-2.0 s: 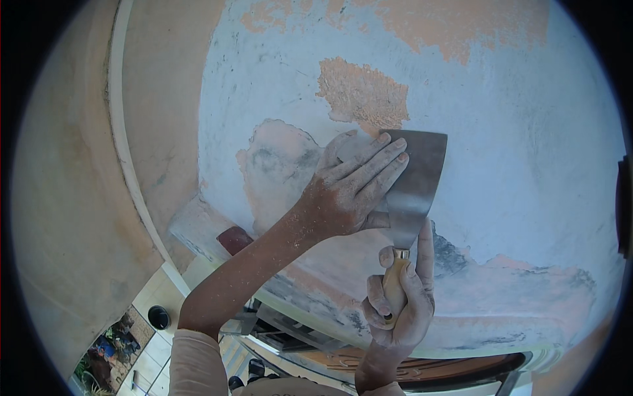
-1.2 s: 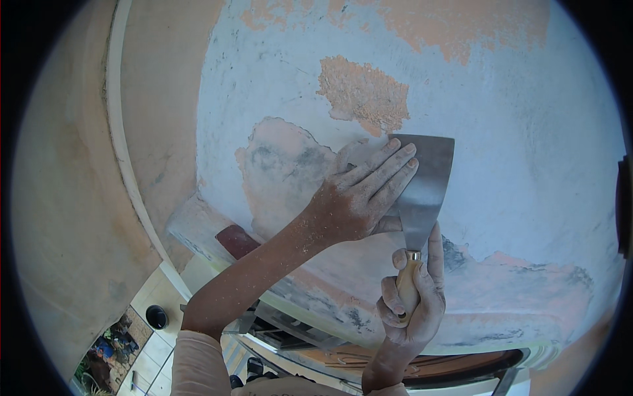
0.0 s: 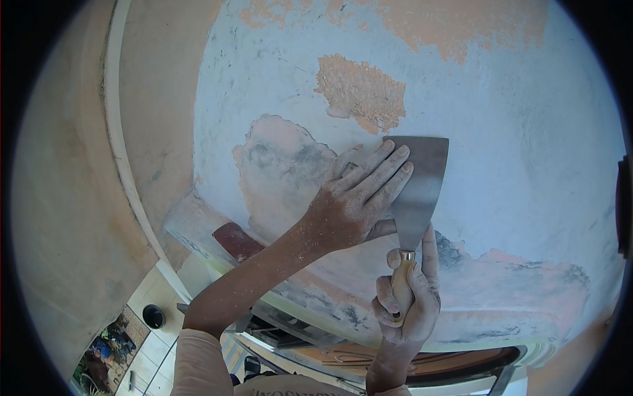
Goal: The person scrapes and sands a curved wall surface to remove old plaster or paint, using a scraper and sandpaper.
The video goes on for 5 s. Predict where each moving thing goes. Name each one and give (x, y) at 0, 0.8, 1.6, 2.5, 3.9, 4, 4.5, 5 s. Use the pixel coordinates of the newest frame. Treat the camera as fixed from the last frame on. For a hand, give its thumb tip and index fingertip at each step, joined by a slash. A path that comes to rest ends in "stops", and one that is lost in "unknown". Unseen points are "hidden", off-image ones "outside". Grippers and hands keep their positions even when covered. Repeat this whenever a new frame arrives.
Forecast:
metal scraper with wooden handle: (413, 213) (413, 207) (411, 195) (413, 213) (420, 208) (424, 196) (424, 196) (415, 200)
left hand: (403, 228)/(407, 170) (405, 222)/(407, 167) (404, 212)/(404, 159) (401, 220)/(403, 166) (407, 214)/(414, 160) (410, 210)/(416, 156) (404, 198)/(411, 153) (400, 205)/(413, 156)
right hand: (419, 264)/(419, 225) (419, 264)/(419, 224) (415, 256)/(417, 215) (416, 259)/(418, 218) (419, 263)/(428, 222) (426, 260)/(432, 217) (422, 260)/(432, 215) (404, 262)/(422, 220)

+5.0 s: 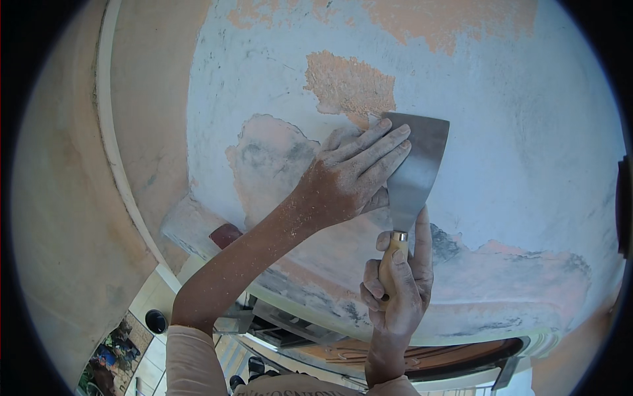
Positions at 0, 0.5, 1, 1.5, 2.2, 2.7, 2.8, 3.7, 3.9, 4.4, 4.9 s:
metal scraper with wooden handle: (409, 193) (411, 195) (427, 190) (423, 200) (407, 188) (255, 280) (229, 275) (146, 145) (152, 147) (159, 145) (179, 161)
red sandpaper with printed backing: (226, 237) (226, 237) (226, 237) (226, 237) (226, 237) (226, 237) (226, 237) (227, 241) (246, 232) (258, 272) (320, 271)
left hand: (395, 199)/(406, 150) (390, 191)/(405, 147) (390, 171)/(414, 134) (383, 173)/(412, 136) (380, 171)/(402, 133) (274, 302)/(277, 291) (246, 284)/(254, 283) (134, 139)/(126, 141) (139, 133)/(130, 134) (142, 136)/(138, 129) (163, 130)/(161, 124)
right hand: (400, 256)/(418, 214) (409, 253)/(418, 212) (432, 251)/(437, 202) (421, 252)/(429, 205) (402, 253)/(419, 209) (280, 320)/(279, 300) (264, 306)/(261, 288) (238, 255)/(236, 233) (249, 247)/(245, 232) (284, 263)/(275, 249) (341, 271)/(339, 269)

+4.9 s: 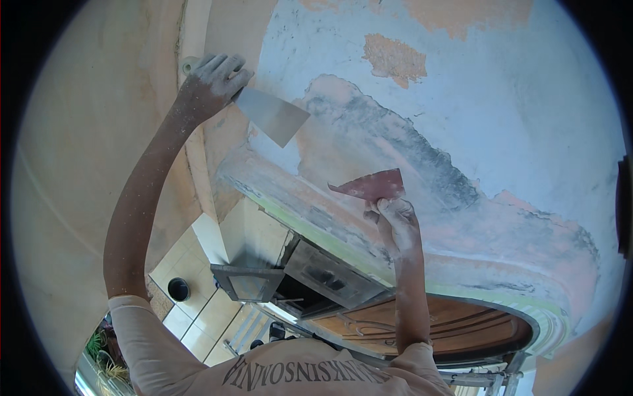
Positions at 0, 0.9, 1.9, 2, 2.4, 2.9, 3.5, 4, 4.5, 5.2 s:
metal scraper with wooden handle: (254, 105) (254, 112) (252, 122) (256, 121) (252, 105) stops
red sandpaper with printed backing: (374, 186) (403, 87) (403, 91) (469, 48) (382, 57) (434, 60) (451, 92) (397, 112) (493, 94) (418, 25)
left hand: (241, 80)/(243, 74) (244, 93)/(246, 89) (242, 93)/(231, 99) (247, 90)/(237, 96) (243, 79)/(235, 85) (241, 79)/(235, 85) (240, 75)/(228, 88) (240, 75)/(228, 88) (243, 75)/(230, 89) (246, 75)/(234, 89)
right hand: (385, 202)/(383, 199) (419, 104)/(401, 79) (408, 103)/(399, 81) (433, 75)/(427, 47) (388, 78)/(383, 52) (410, 85)/(408, 58) (424, 114)/(423, 86) (424, 123)/(424, 97) (455, 110)/(463, 86) (425, 49)/(430, 26)

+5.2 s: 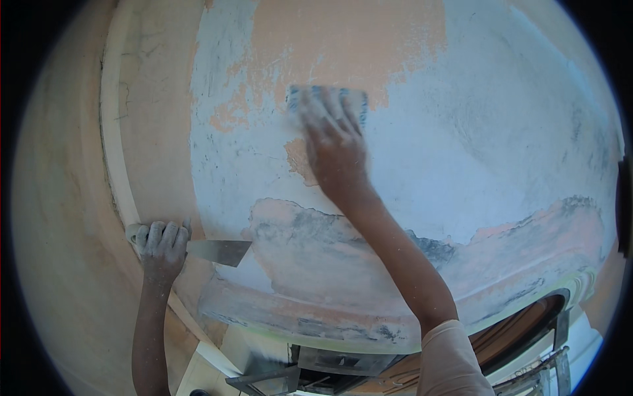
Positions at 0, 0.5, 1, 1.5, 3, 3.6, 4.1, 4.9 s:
red sandpaper with printed backing: (327, 109) (291, 162) (245, 85) (269, 214) (414, 105) (394, 246) (526, 211) (574, 185)
left hand: (185, 219)/(180, 238) (181, 226)/(176, 241) (186, 227)/(185, 235) (177, 229)/(175, 242) (175, 220)/(170, 239) (174, 214)/(165, 233) (178, 212)/(169, 231) (179, 215)/(172, 234)
right hand: (345, 128)/(340, 100) (286, 175)/(271, 154) (243, 134)/(228, 115) (277, 216)/(258, 201) (372, 158)/(359, 139) (401, 249)/(393, 234) (485, 220)/(495, 202) (560, 177)/(562, 165)

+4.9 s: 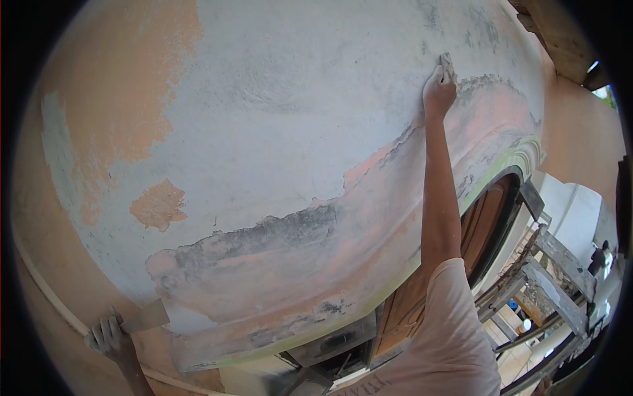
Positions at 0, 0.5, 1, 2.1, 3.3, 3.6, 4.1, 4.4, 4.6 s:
red sandpaper with printed backing: (447, 71) (269, 68) (131, 165) (191, 198) (206, 349) (202, 353) (205, 345) (210, 342) (210, 342)
left hand: (107, 310)/(113, 328) (104, 314)/(110, 331) (106, 309)/(111, 327) (109, 312)/(113, 328) (112, 313)/(109, 311) (111, 314)/(109, 313) (106, 309)/(110, 326) stops
right hand: (424, 71)/(422, 59) (292, 83)/(288, 64) (143, 168)/(132, 154) (204, 192)/(188, 185) (204, 336)/(195, 323) (200, 339)/(188, 333) (231, 358)/(214, 352) (276, 366)/(262, 361) (313, 352)/(305, 344)

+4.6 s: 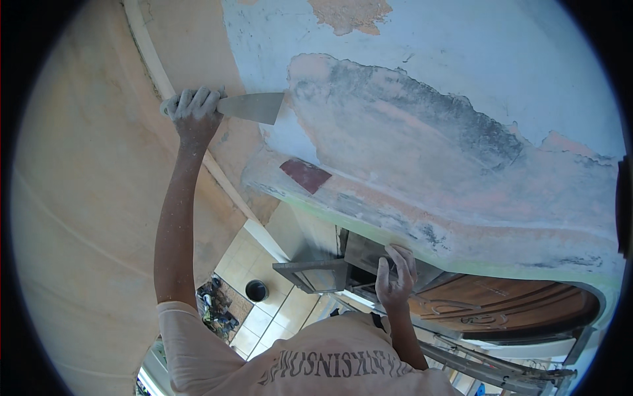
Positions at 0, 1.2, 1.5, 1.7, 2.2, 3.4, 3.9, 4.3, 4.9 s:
metal scraper with wooden handle: (235, 106) (470, 228) (471, 224) (469, 233) (475, 227) (471, 215) (497, 201) (447, 106) (435, 95)
left hand: (223, 89)/(214, 102) (420, 269)/(427, 217) (378, 128)/(381, 75) (330, 2)/outside (482, 44)/outside (362, 36)/outside (408, 144)/(420, 113) (430, 121)/(419, 78) (425, 110)/(414, 64)
right hand: (383, 261)/(386, 249) (455, 259)/(470, 244) (467, 250)/(483, 244) (462, 252)/(478, 248) (471, 251)/(483, 247) (469, 238)/(480, 239) (489, 230)/(495, 221) (445, 156)/(450, 142) (438, 144)/(454, 98)

